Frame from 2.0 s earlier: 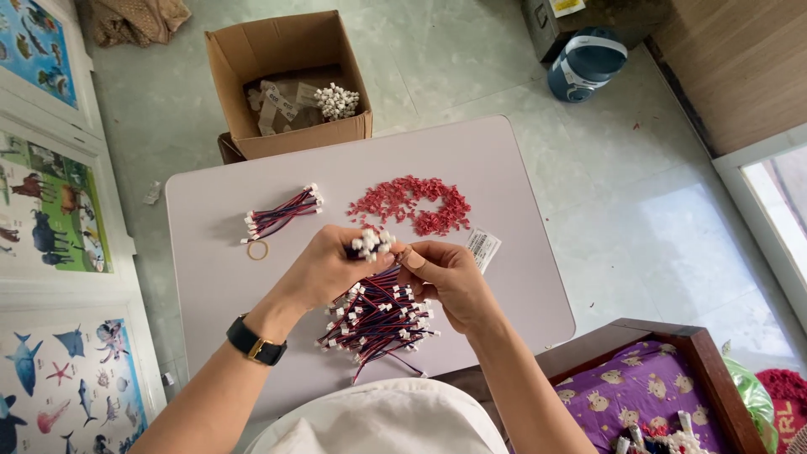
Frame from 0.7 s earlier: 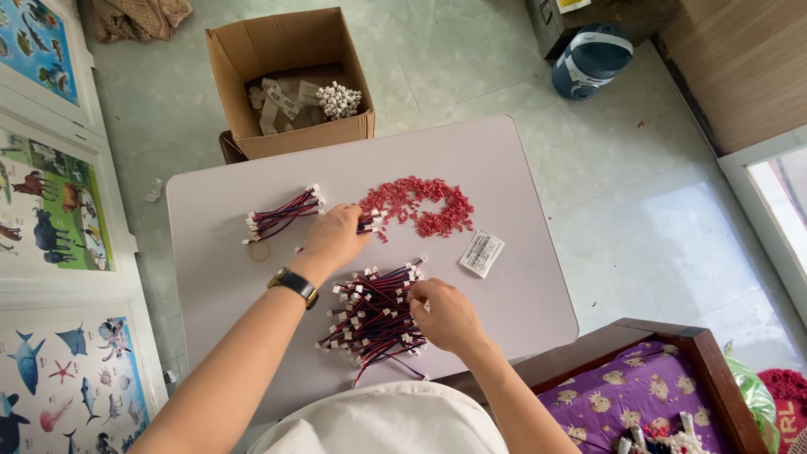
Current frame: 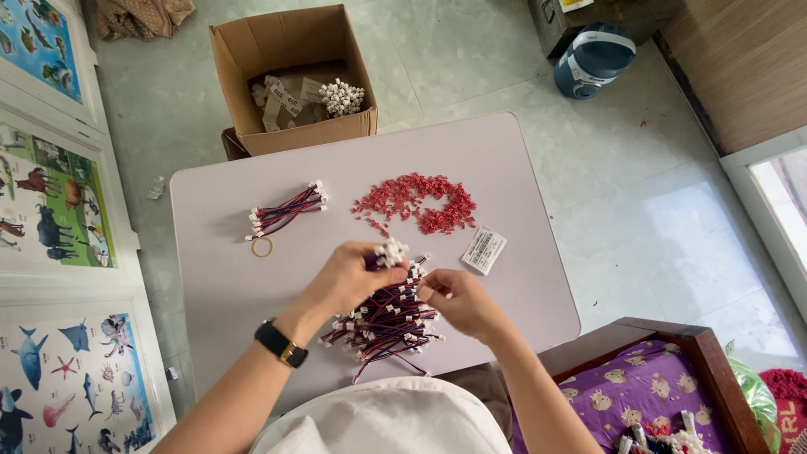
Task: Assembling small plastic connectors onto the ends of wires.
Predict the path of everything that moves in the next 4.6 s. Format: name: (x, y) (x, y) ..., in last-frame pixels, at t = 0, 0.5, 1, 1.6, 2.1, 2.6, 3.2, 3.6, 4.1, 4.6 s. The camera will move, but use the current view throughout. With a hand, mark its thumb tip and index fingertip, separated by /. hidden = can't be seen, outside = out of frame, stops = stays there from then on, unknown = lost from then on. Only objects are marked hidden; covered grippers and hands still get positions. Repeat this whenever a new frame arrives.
bundle of wires with white connectors: (385, 256) (400, 263) (396, 259) (397, 247) (357, 214) (394, 215) (400, 235) (395, 234) (393, 249) (389, 239)
single red and blue wire: (414, 286) (416, 271) (416, 268) (410, 263) hidden hidden hidden hidden hidden hidden
single red and blue wire: hidden hidden hidden hidden hidden (414, 281) (420, 251) (420, 255) stops
left hand: (406, 272)/(401, 274) (421, 271)/(418, 265) (415, 265)/(411, 263) (419, 271)/(412, 260) (363, 227)/(357, 219) (389, 226)/(384, 219) (424, 250)/(421, 247) (425, 255)/(389, 267) (410, 263)/(409, 257) (408, 262)/(405, 258)
right hand: (421, 293)/(419, 294) (428, 267)/(425, 272) (418, 260)/(415, 261) (412, 265)/(408, 262) (403, 330)/(405, 328) (423, 283)/(416, 282) (431, 247)/(422, 249) (433, 252)/(425, 253) (427, 253)/(419, 259) (423, 252)/(417, 258)

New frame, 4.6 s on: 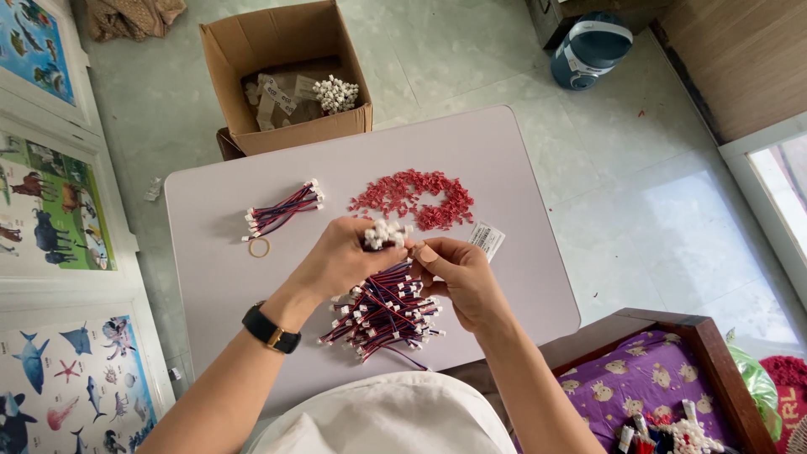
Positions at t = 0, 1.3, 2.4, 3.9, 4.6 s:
bundle of wires with white connectors: (382, 236) (385, 229) (390, 249) (376, 242) (366, 215)
single red and blue wire: (410, 252) (406, 249) (411, 256) (398, 268) hidden
left hand: (402, 258)/(399, 254) (408, 249)/(402, 234) (400, 263)/(407, 245) (396, 266)/(384, 274) (371, 231)/(365, 211)
right hand: (417, 248)/(411, 254) (416, 242)/(405, 249) (418, 249)/(421, 211) (405, 266)/(399, 273) (408, 330)/(412, 324)

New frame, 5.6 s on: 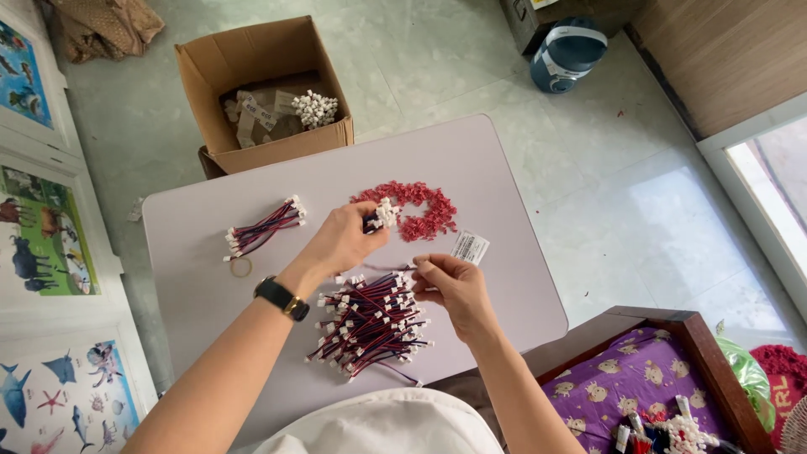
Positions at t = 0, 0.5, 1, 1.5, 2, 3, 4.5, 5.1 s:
bundle of wires with white connectors: (380, 217) (382, 254) (375, 260) (370, 248) (337, 225) (368, 213) (378, 251) (335, 223)
single red and blue wire: hidden hidden hidden hidden hidden (380, 265) (399, 254) hidden
left hand: (389, 238)/(384, 230) (397, 268)/(393, 265) (402, 273)/(391, 278) (398, 274)/(394, 267) (357, 237)/(356, 237) (389, 230)/(381, 240) (381, 265)/(391, 253) (348, 240)/(344, 248)
right hand: (420, 264)/(416, 261) (410, 262)/(418, 241) (412, 265)/(405, 266) (402, 267)/(397, 270) (422, 318)/(418, 309) (400, 242)/(396, 246) (406, 246)/(401, 253) (377, 320)/(380, 308)

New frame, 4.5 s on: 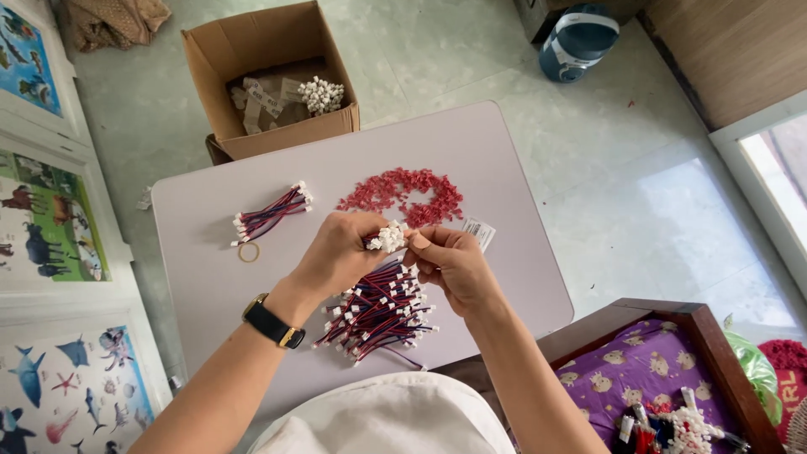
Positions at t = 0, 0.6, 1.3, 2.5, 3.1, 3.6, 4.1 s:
bundle of wires with white connectors: (386, 238) (342, 211) (392, 207) (405, 245) (394, 237) (374, 230) (337, 201)
single red and blue wire: hidden hidden (397, 278) (423, 254) (418, 246) (395, 254) hidden
left hand: (389, 253)/(398, 241) (355, 228)/(351, 236) (402, 230)/(386, 223) (415, 257)/(414, 255) (413, 250)/(399, 250) (398, 262)/(391, 246) (352, 213)/(343, 207)
right hand: (413, 235)/(408, 242) (383, 309)/(386, 298) (405, 289)/(401, 280) (430, 245)/(422, 250) (426, 239)/(417, 245) (398, 244)/(395, 251) (362, 304)/(363, 299)

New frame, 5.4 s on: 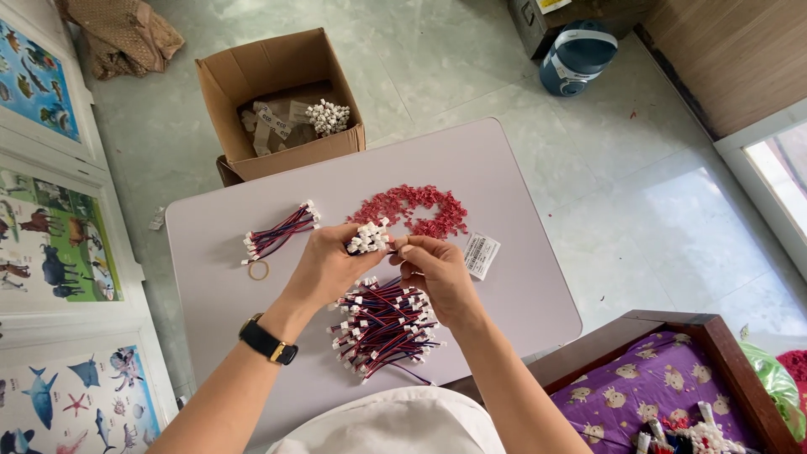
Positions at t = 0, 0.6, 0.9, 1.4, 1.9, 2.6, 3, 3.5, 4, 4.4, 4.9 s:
bundle of wires with white connectors: (367, 240) (374, 246) (378, 242) (378, 247) (374, 242) (371, 237) (355, 242) (366, 220) (360, 213) (370, 214) (366, 215)
single red and blue wire: hidden hidden hidden hidden hidden hidden hidden hidden (419, 274) (382, 263) (373, 256)
left hand: (388, 254)/(377, 255) (388, 259)/(386, 257) (379, 258)/(374, 257) (393, 262)/(384, 265) (393, 256)/(388, 258) (397, 266)/(389, 248) (378, 255)/(368, 271) (370, 235)/(365, 224) (373, 227)/(363, 229) (388, 224)/(379, 232) (389, 220)/(380, 230)
right hand: (402, 250)/(395, 245) (405, 249)/(399, 252) (404, 245)/(400, 249) (409, 247)/(403, 252) (408, 249)/(404, 252) (398, 254)/(394, 255) (402, 271)/(397, 272) (425, 317)/(425, 315) (428, 280)/(424, 275) (391, 238)/(391, 242) (389, 231)/(389, 233)

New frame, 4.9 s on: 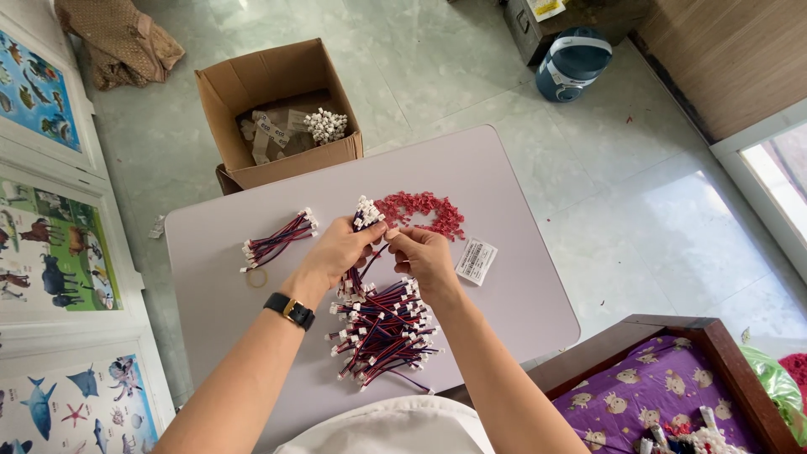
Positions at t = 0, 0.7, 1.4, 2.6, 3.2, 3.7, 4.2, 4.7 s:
bundle of wires with white connectors: (364, 219) (353, 223) (423, 238) (387, 258) (372, 253) (326, 234) (395, 232) (380, 240)
single red and blue wire: (372, 260) (378, 263) (437, 297) (406, 269) (402, 269) (329, 278) hidden hidden
single red and blue wire: hidden hidden hidden hidden hidden hidden (384, 308) (386, 273)
left hand: (387, 224)/(378, 233) (375, 242)/(364, 234) (418, 252)/(408, 248) (401, 272)/(378, 280) (400, 274)/(383, 281) (345, 249)/(338, 262) (384, 244)/(381, 235) (398, 257)/(384, 252)
right hand: (387, 235)/(388, 237) (408, 244)/(401, 243) (459, 283)/(451, 288) (415, 263)/(411, 268) (412, 262)/(407, 269) (380, 323)/(379, 321) (398, 318)/(390, 308) (396, 263)/(395, 266)

